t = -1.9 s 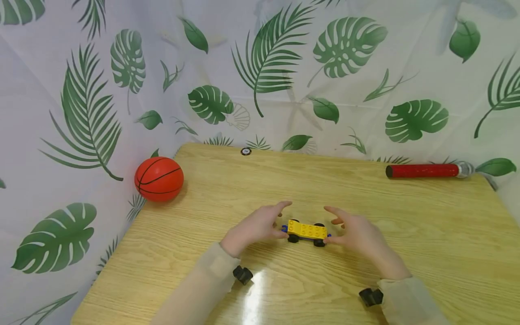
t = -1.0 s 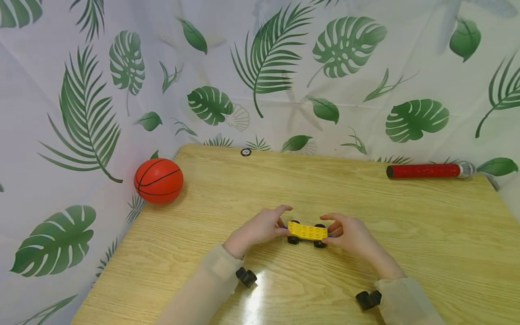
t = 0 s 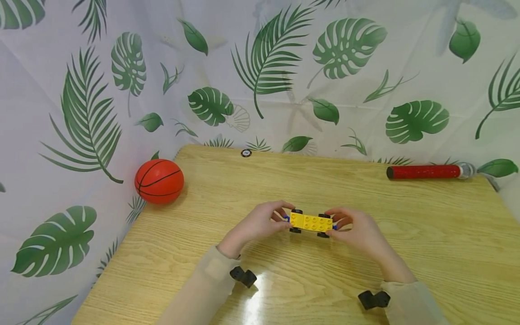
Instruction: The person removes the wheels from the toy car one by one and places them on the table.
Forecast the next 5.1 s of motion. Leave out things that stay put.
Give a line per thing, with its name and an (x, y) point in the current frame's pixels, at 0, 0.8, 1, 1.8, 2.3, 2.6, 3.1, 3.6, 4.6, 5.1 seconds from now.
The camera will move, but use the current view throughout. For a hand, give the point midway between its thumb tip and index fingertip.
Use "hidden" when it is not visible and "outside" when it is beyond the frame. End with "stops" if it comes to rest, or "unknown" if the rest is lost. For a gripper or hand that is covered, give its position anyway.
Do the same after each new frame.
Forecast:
yellow and blue toy car: (311, 223) (312, 216) (313, 214) (312, 214) (311, 214) (308, 216) (308, 213) (309, 215) (306, 219) (305, 221)
black toy wheel: (323, 235) (324, 227) (325, 226) (328, 226) (329, 224) (325, 224) (324, 211) (323, 210) (316, 209) (316, 210)
black toy wheel: (295, 230) (296, 224) (297, 221) (297, 228) (300, 231) (299, 233) (304, 233) (307, 236) stops
left hand: (298, 212) (300, 206) (301, 205) (307, 208) (312, 212) (311, 214) (311, 209) (310, 202) (311, 207) (314, 206)
right hand: (328, 217) (330, 209) (331, 208) (329, 205) (327, 202) (326, 203) (329, 199) (329, 200) (319, 204) (319, 207)

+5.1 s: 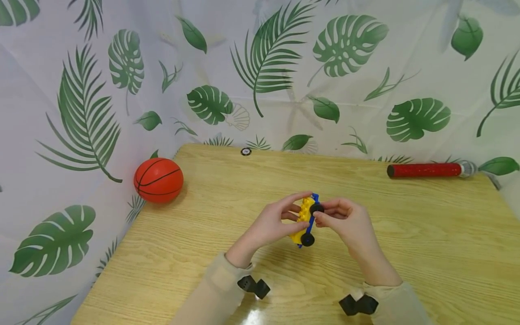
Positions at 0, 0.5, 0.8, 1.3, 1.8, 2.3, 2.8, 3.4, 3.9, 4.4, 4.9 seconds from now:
yellow and blue toy car: (306, 220) (305, 221) (304, 222) (306, 223) (307, 224) (306, 225) (305, 221) (304, 218) (299, 217) (296, 216) (294, 215)
black toy wheel: (316, 209) (316, 210) (316, 211) (316, 212) (318, 213) (318, 213) (322, 214) (323, 210) (323, 208) (328, 205) (333, 207)
black toy wheel: (307, 239) (308, 240) (307, 241) (308, 242) (309, 243) (309, 244) (309, 239) (308, 237) (304, 235) (301, 234) (298, 232)
left hand: (314, 205) (314, 205) (314, 206) (315, 207) (316, 208) (317, 208) (313, 207) (311, 202) (308, 201) (304, 200) (302, 199)
right hand: (319, 206) (319, 206) (319, 208) (321, 210) (322, 211) (322, 211) (323, 214) (323, 205) (325, 203) (328, 201) (333, 203)

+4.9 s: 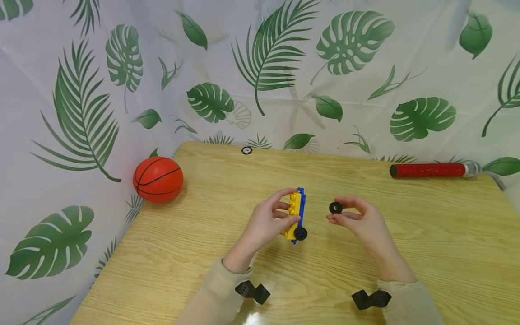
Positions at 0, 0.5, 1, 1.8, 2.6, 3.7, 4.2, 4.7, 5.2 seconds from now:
black toy wheel: (336, 208) (334, 211) (332, 210) (330, 212) (329, 215) (327, 218) hidden hidden hidden
right hand: (336, 203) (337, 207) (332, 205) (330, 208) (331, 211) (331, 198) (326, 198) (322, 201) (319, 205)

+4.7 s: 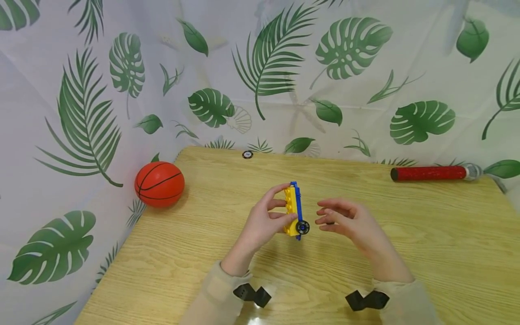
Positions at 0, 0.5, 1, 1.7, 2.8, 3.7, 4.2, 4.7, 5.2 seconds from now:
black toy wheel: (302, 227) (304, 226) (306, 224) (310, 226) (312, 226) (311, 227) (311, 228) (314, 223) (325, 218)
right hand: (323, 203) (319, 206) (314, 215) (314, 221) (313, 220) (313, 224) (314, 225) (316, 218) (322, 211)

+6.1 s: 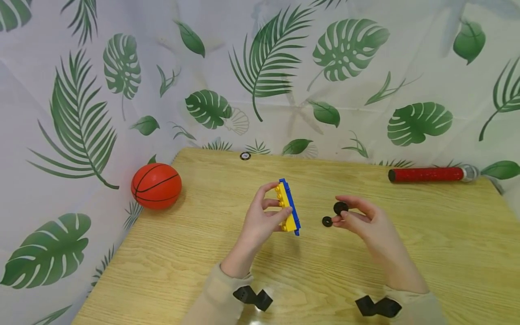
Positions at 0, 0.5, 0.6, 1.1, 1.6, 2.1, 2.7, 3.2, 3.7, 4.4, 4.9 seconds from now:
black toy wheel: (340, 209) (351, 209) (353, 210) (360, 208) (360, 212) (356, 218) (353, 221) stops
right hand: (338, 201) (346, 203) (348, 204) (355, 203) (356, 205) (355, 211) (352, 214) (351, 215) (352, 215) (354, 204) (350, 196)

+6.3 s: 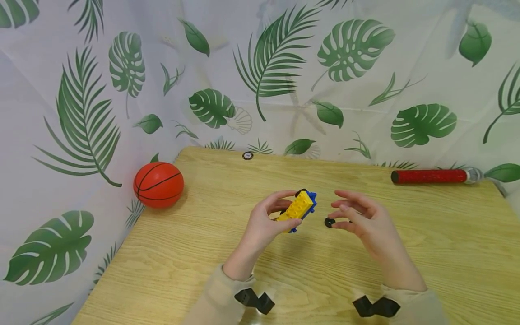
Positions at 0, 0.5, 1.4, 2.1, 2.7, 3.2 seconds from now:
yellow and blue toy car: (297, 209) (304, 215) (307, 218) (307, 213) (307, 210) (307, 207)
right hand: (338, 195) (326, 199) (328, 202) (332, 203) (332, 205) (328, 207)

